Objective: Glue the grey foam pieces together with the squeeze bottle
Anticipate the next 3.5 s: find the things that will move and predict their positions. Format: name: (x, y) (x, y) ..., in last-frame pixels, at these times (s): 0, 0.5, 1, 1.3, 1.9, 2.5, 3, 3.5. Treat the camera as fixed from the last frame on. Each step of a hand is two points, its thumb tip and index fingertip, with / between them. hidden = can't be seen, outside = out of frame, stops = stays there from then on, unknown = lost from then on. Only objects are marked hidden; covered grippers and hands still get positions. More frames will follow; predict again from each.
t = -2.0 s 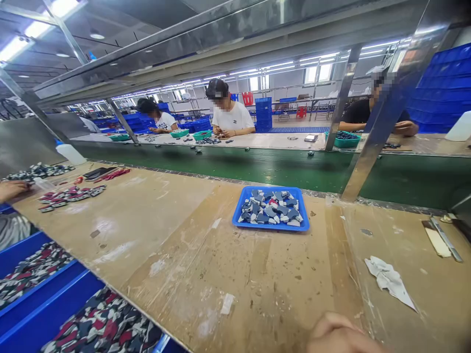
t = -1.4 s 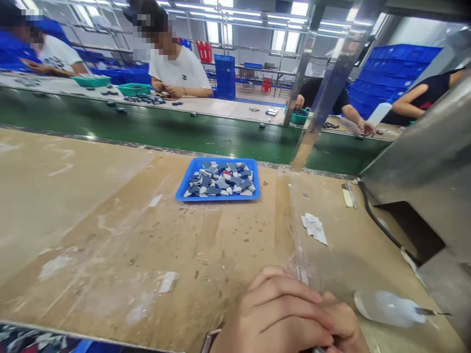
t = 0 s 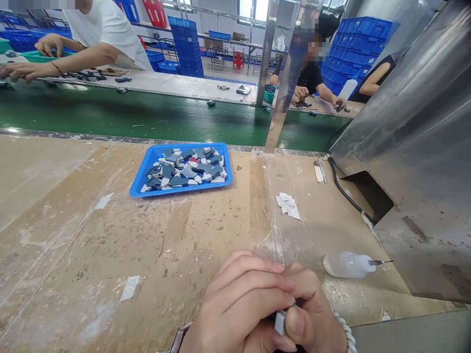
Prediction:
left hand: (306, 343)/(295, 307) (306, 336)/(294, 301) outside/(297, 308) (310, 347)/(296, 307) (313, 352)/(297, 314) outside/(296, 312) outside/(295, 315) outside/(297, 316)
right hand: (291, 332)/(285, 349) (283, 321)/(274, 351) (284, 328)/(277, 341) (287, 331)/(281, 347) (288, 337)/(284, 351) (288, 337)/(285, 351) (290, 338)/outside (290, 337)/outside

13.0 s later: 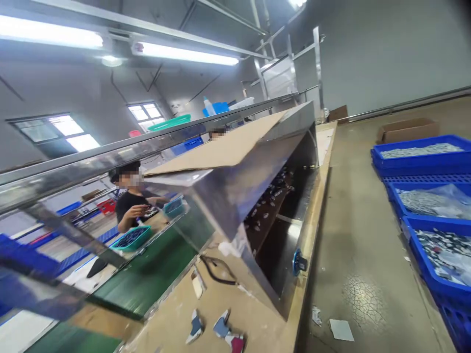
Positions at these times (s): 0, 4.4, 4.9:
grey, white and maroon foam piece: (195, 328) (211, 324) outside

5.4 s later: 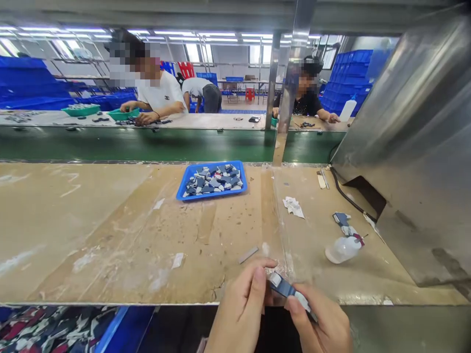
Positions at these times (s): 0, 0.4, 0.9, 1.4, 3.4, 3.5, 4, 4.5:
translucent squeeze bottle with needle tip: (342, 249) (342, 249) (342, 249) (342, 249) hidden (340, 296) (331, 291) (331, 291)
grey, white and maroon foam piece: (287, 289) (285, 301) (281, 294) (268, 279) (275, 271) stops
left hand: (264, 267)/(276, 269) (273, 302)/(275, 284) (269, 294)/(272, 277) (266, 279)/(272, 263) (265, 283)/(278, 283) stops
right hand: (293, 305)/(285, 301) (289, 312)/(284, 296) (281, 296)/(279, 300) (349, 283)/(370, 290) unknown

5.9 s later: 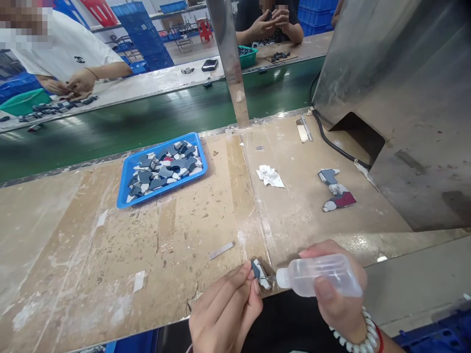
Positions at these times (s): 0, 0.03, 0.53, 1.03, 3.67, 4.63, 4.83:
translucent squeeze bottle with needle tip: (321, 276) (320, 277) (316, 279) (317, 281) (306, 229) stops
grey, white and maroon foam piece: (260, 274) (260, 274) (259, 273) (258, 273) hidden (260, 296) (260, 294)
right hand: (313, 279)/(305, 264) (312, 279)/(304, 264) (303, 285)/(299, 263) (307, 288)/(301, 264) unknown

